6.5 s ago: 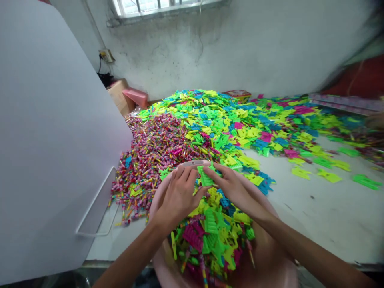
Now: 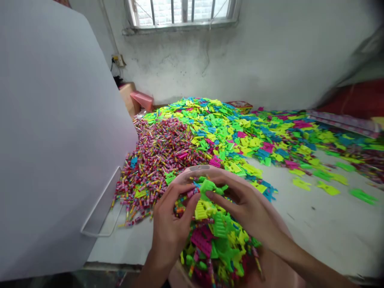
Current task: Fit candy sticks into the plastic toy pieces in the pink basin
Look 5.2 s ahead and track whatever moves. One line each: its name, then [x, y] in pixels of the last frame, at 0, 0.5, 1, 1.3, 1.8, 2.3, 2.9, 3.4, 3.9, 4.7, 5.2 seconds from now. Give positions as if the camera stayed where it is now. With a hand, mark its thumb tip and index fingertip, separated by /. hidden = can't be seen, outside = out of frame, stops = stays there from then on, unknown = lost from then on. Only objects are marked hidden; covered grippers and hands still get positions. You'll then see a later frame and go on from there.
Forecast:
green plastic toy piece: [210, 189] [211, 195] [212, 197] [213, 200] [216, 205] [217, 207] [215, 206] [219, 213] [219, 210] [211, 209] [211, 209]
pink wrapped candy stick: [190, 194] [191, 197] [197, 197] [196, 199] [193, 196] [199, 201] hidden hidden hidden [190, 206] [190, 206]
green plastic toy piece: [171, 178] [171, 178] [171, 178] [171, 178] [171, 178] [171, 178] [171, 178] [171, 178] [171, 178] [171, 178] [168, 169]
left hand: [196, 196]/[196, 190] [197, 198]/[198, 194] [199, 201]/[200, 194] [200, 200]/[200, 201] [191, 197]/[197, 196] [198, 203]/[206, 199] [205, 207]/[202, 192] [223, 227]/[203, 205] [226, 225]/[206, 211] [166, 180]/[165, 175] [165, 167]/[164, 170]
right hand: [206, 192]/[206, 188] [209, 198]/[208, 196] [212, 202]/[208, 200] [213, 204]/[211, 201] [209, 197]/[209, 196] [207, 205]/[208, 201] [206, 196]/[208, 204] [210, 200]/[206, 200] [212, 198]/[209, 199] [231, 194]/[225, 186] [221, 195]/[216, 192]

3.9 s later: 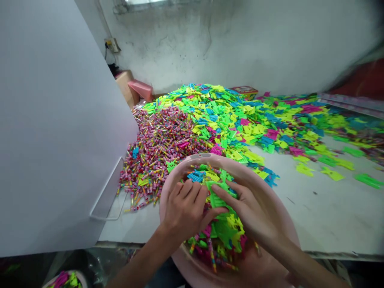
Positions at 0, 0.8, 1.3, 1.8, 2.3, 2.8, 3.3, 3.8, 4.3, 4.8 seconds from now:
green plastic toy piece: [172, 166] [172, 166] [167, 157] [205, 184] [209, 181] [206, 183] [210, 180] [210, 185] [211, 191] [217, 190]
pink wrapped candy stick: hidden hidden hidden hidden hidden [178, 182] [194, 187] [196, 188] [195, 190] [198, 182]
left hand: [225, 207]/[206, 195] [167, 168]/[166, 164] [165, 156]/[165, 158] [172, 169]/[176, 168] [166, 174]/[167, 173] [188, 180]/[189, 176] [197, 190]/[201, 183] [198, 193]/[203, 186] [201, 194]/[200, 192] [199, 183]/[203, 176]
right hand: [211, 183]/[209, 184] [231, 179]/[226, 171] [221, 180]/[216, 178] [205, 180]/[207, 186] [208, 178]/[205, 169] [205, 179]/[199, 169] [206, 184]/[210, 192] [215, 189]/[208, 189] [213, 192]/[211, 195] [211, 185]/[215, 191]

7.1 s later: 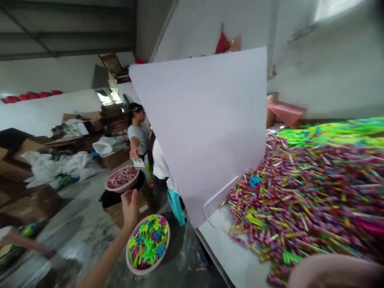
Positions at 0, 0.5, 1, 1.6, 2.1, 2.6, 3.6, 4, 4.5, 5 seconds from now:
white and green bandage packet: hidden [140, 164] [237, 261] outside outside outside hidden hidden outside outside
single white and green wrapped bandage: hidden hidden hidden hidden hidden outside [216, 241] [214, 234] [229, 238] [229, 238]
left hand: [136, 187]/[138, 188] [141, 161]/[141, 162] [233, 264]/[238, 255] outside outside [265, 263]/outside [220, 252]/[219, 238] [218, 248]/[215, 231] outside/[311, 280] outside

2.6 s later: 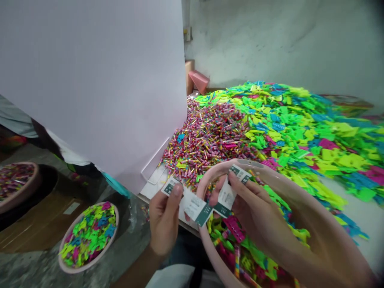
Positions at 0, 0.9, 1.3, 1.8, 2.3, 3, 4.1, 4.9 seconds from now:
white and green bandage packet: [230, 192] hidden hidden [245, 209] [242, 222] [258, 219] [251, 212] [255, 194]
single white and green wrapped bandage: [188, 202] [156, 194] [154, 190] [162, 187] stops
left hand: [181, 189]/[186, 208] [160, 200]/[158, 191] [159, 198]/[155, 188] [200, 198]/[205, 183] [240, 213]/[231, 221] [231, 192]/[238, 201] [239, 210]/[248, 212] [237, 197]/[232, 203]

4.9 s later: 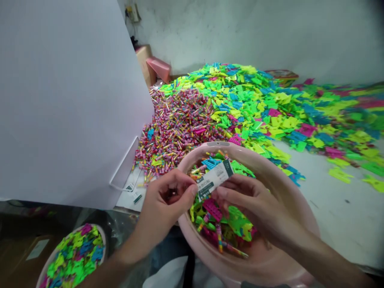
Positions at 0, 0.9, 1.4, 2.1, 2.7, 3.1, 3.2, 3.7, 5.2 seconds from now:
white and green bandage packet: [214, 179] [206, 178] [195, 171] [206, 179] [188, 172] [199, 176] [199, 174] [205, 179] [210, 172]
left hand: [198, 187]/[195, 194] [198, 187]/[198, 193] [203, 193]/[204, 195] [201, 193]/[201, 194] [187, 191]/[186, 198] [195, 188]/[193, 201] [194, 188]/[193, 199] [193, 191]/[193, 192] [187, 183]/[186, 188]
right hand: [213, 189]/[214, 195] [206, 190]/[212, 201] [211, 189]/[207, 195] [217, 188]/[219, 198] [227, 179]/[232, 188] [207, 185]/[211, 191] [205, 188]/[211, 190] [218, 164]/[214, 174] [228, 166]/[231, 178]

